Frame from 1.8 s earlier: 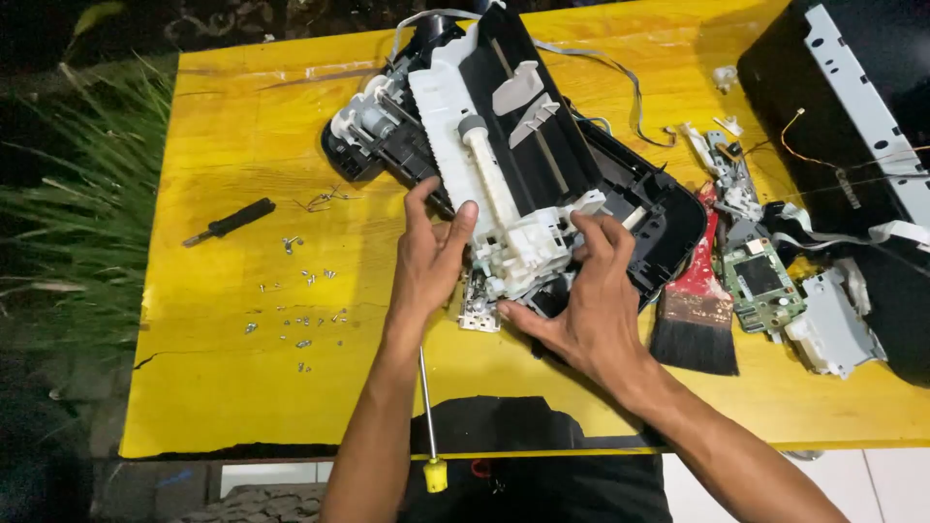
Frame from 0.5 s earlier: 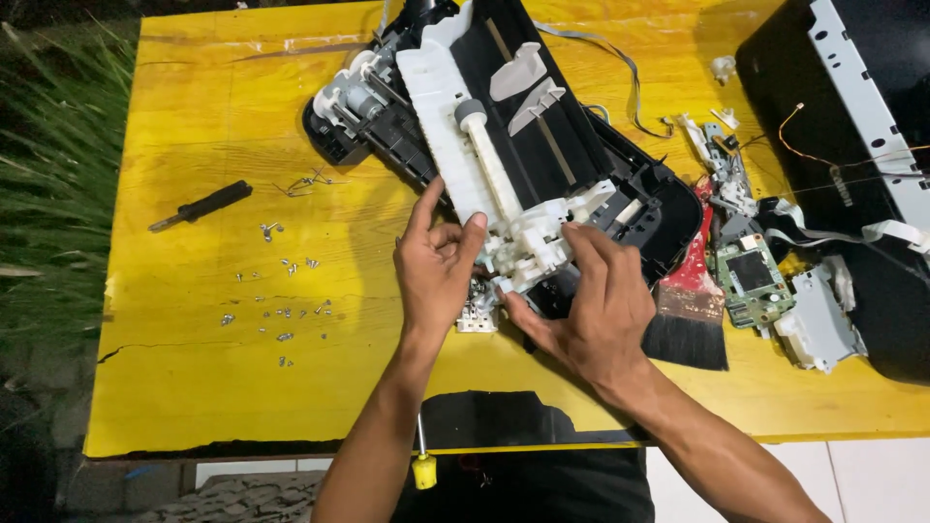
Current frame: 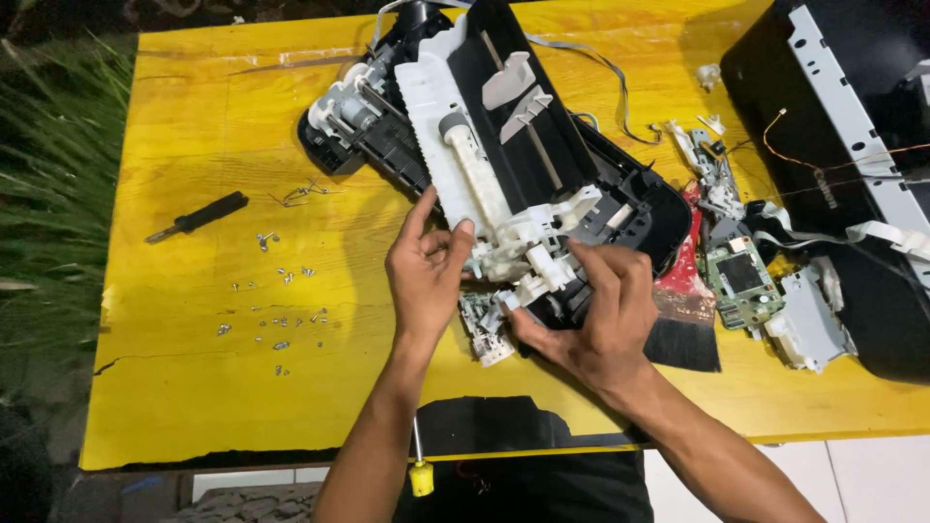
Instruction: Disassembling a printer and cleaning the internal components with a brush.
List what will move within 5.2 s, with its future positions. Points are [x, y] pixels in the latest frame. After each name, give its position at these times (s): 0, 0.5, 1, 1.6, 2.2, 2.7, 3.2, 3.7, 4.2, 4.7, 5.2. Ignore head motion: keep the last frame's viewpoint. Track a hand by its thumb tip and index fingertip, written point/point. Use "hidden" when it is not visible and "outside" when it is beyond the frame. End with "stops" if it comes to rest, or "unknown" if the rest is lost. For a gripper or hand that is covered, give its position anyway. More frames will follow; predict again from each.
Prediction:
black and white paper feed tray with roller: [484, 142] [480, 140] [477, 138] [480, 131] [486, 115] [506, 125] [496, 121] [503, 127] [498, 125] stops
white plastic gear assembly with tube: [543, 275] [557, 294] [605, 267] [630, 226] [591, 210] [575, 214] [545, 248] [535, 242] stops
left hand: [462, 232]/[428, 197] [459, 226]/[427, 192] [452, 224]/[424, 188] [433, 215]/[413, 181] [422, 202]/[422, 171] [426, 201]/[444, 193] [432, 203]/[451, 192] [438, 207]/[458, 191] [433, 213]/[455, 191] [435, 220]/[457, 192] [429, 223]/[455, 190]
right hand: [513, 300]/[573, 242] [535, 323]/[584, 252] [583, 311]/[622, 223] [631, 263]/[639, 175] [630, 219]/[608, 156] [606, 227]/[606, 150] [587, 237]/[575, 194] [571, 236]/[569, 207] [558, 241]/[551, 226] [502, 229]/[504, 228] [559, 217]/[561, 226]

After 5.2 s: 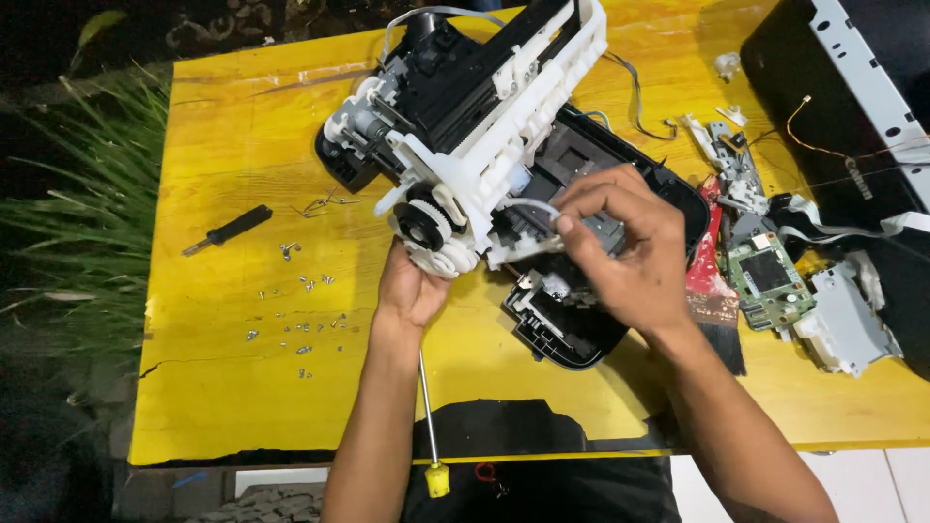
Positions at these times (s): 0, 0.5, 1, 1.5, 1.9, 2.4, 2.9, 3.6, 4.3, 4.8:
black and white paper feed tray with roller: [494, 128] [514, 144] [518, 140] [511, 128] stops
white plastic gear assembly with tube: [535, 244] [630, 235] [702, 249] [673, 265] [648, 274] [590, 284] [573, 262] [593, 273] [584, 273] [591, 278]
left hand: [429, 229]/[458, 195] [432, 242]/[468, 198] [437, 212]/[430, 173] [452, 205]/[438, 164] [437, 201]/[412, 179] [612, 329]/[583, 275] [559, 300]/[544, 263] [561, 305]/[551, 269] [559, 301]/[548, 269] [566, 307]/[552, 271]
right hand: [557, 219]/[560, 228] [671, 175]/[665, 185] [738, 185]/[734, 195] [677, 200]/[678, 199] [643, 202]/[640, 205] [540, 262]/[549, 261] [688, 243]/[683, 220] [675, 281]/[682, 265] [743, 246]/[760, 226] [673, 306]/[736, 283]

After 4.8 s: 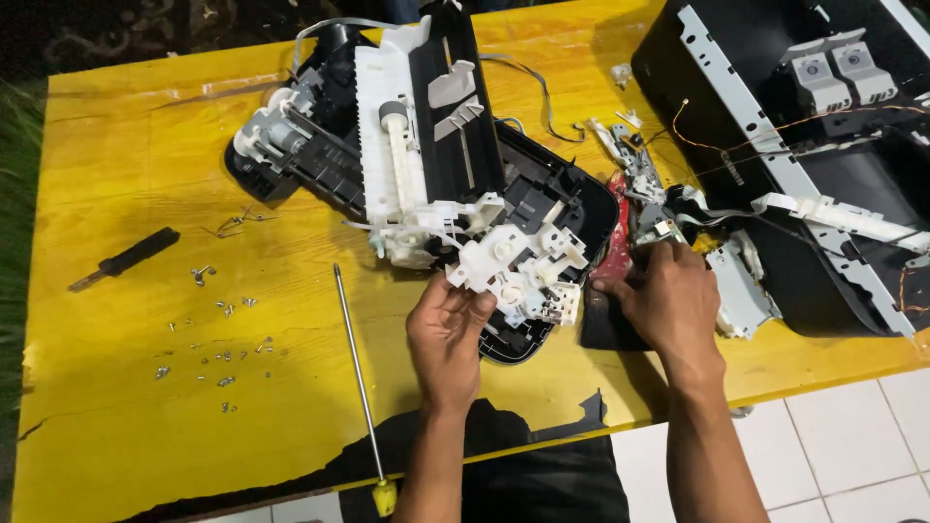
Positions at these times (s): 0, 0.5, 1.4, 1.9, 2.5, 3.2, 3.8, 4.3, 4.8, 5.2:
white plastic gear assembly with tube: [516, 267] [516, 269] [544, 265] [558, 250] [536, 241] [526, 237] [520, 234] [531, 248] [527, 297] [483, 315]
red-handled paintbrush: [615, 272] [612, 273] [688, 265] [749, 292] [638, 288] [762, 299] [604, 376] [636, 375] [676, 378] [604, 391]
left hand: [494, 297]/[479, 264] [494, 301]/[483, 267] [524, 290]/[511, 260] [531, 280]/[530, 261] [513, 280]/[507, 260] [507, 278]/[494, 264] [502, 274]/[493, 262] [505, 282]/[493, 258] [504, 284]/[497, 237] [451, 272]/[534, 247]
right hand: [595, 290]/[646, 263] [581, 304]/[654, 246] [693, 290]/[657, 239] [654, 301]/[704, 277] [618, 273]/[615, 264] [706, 301]/[758, 270] [591, 398]/[585, 349] [631, 413]/[589, 320] [619, 385]/[604, 380] [546, 392]/[533, 380]

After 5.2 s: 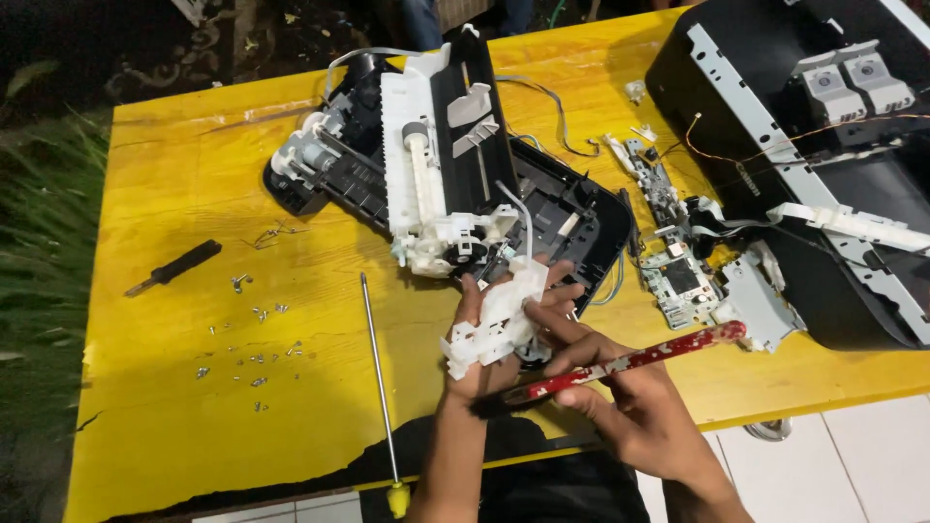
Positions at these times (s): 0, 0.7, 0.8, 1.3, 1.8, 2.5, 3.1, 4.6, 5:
white plastic gear assembly with tube: [498, 318] [516, 312] [511, 298] [506, 282] [484, 291] [486, 296] [493, 301] [504, 305] [512, 306]
red-handled paintbrush: [596, 370] [590, 335] [580, 331] [530, 360] [533, 323] [659, 373] [537, 400] [649, 367] [675, 363]
left hand: [468, 278]/[549, 256] [453, 366]/[503, 268] [505, 354]/[519, 246] [459, 322]/[484, 287] [438, 305]/[489, 284] [428, 305]/[487, 244] [428, 328]/[491, 244] [454, 333]/[498, 253] [467, 329]/[503, 252]
right hand: [557, 391]/[545, 379] [560, 363]/[551, 352] [543, 361]/[533, 339] [527, 356]/[517, 337] [544, 320]/[544, 323] [667, 383]/[718, 348] [563, 410]/[572, 394] [659, 360]/[668, 350] [676, 383]/[729, 375]

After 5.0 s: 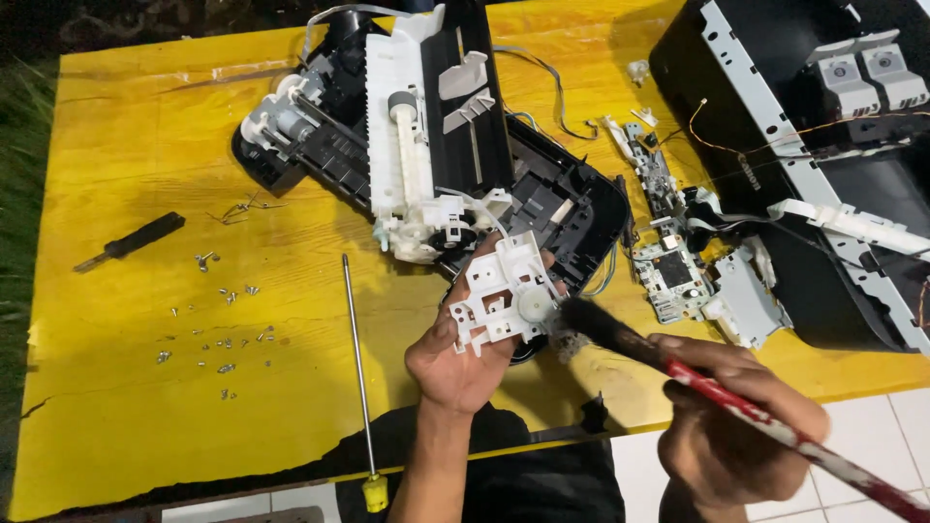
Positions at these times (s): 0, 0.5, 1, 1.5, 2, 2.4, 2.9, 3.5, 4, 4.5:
white plastic gear assembly with tube: [504, 296] [484, 307] [472, 313] [467, 310] [467, 315] [463, 317] [470, 325] [473, 327] [473, 327] [465, 321]
red-handled paintbrush: [697, 381] [697, 291] [627, 283] [613, 287] stops
left hand: [456, 321]/[496, 237] [454, 372]/[472, 259] [461, 381]/[441, 261] [437, 361]/[443, 260] [429, 355]/[449, 262] [432, 360]/[448, 266] [445, 371]/[464, 274] [447, 380]/[467, 282] [444, 378]/[463, 278] [430, 354]/[451, 271]
right hand: [676, 385]/[733, 380] [672, 309]/[719, 245] [618, 305]/[634, 254] [571, 371]/[589, 286] [535, 369]/[536, 303] [559, 373]/[549, 317] [530, 339]/[525, 329] [527, 337]/[522, 322] [523, 327]/[536, 322] [544, 358]/[536, 328]

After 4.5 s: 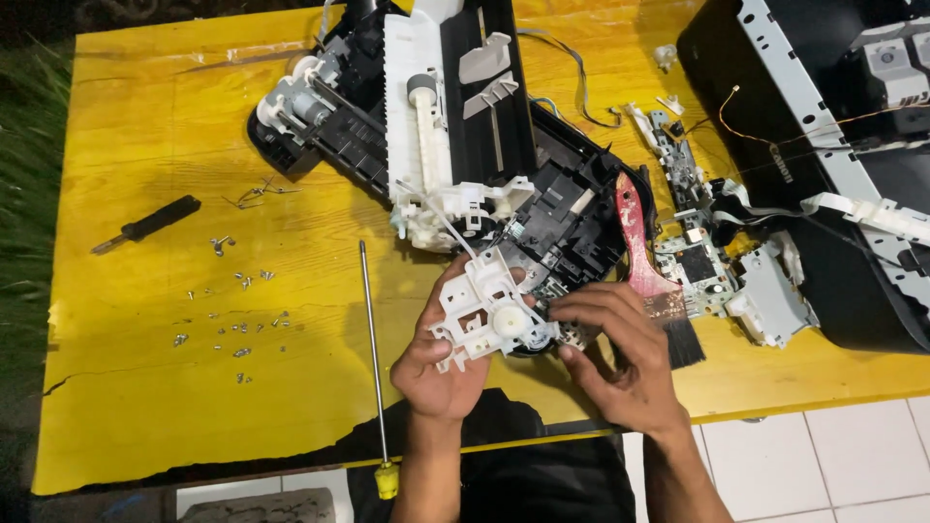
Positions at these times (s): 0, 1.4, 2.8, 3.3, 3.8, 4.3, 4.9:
white plastic gear assembly with tube: [484, 311] [499, 318] [596, 278] [544, 291] [465, 276] [459, 273] [447, 263]
left hand: [448, 343]/[469, 260] [483, 399]/[475, 254] [548, 336]/[536, 275] [520, 334]/[520, 301] [473, 304]/[458, 279] [468, 302]/[452, 291] [445, 292]/[424, 282]
right hand: [562, 350]/[555, 319] [549, 332]/[560, 303] [632, 278]/[622, 235] [571, 256]/[548, 232] [521, 313]/[532, 228] [493, 309]/[496, 257] [488, 294]/[490, 258]

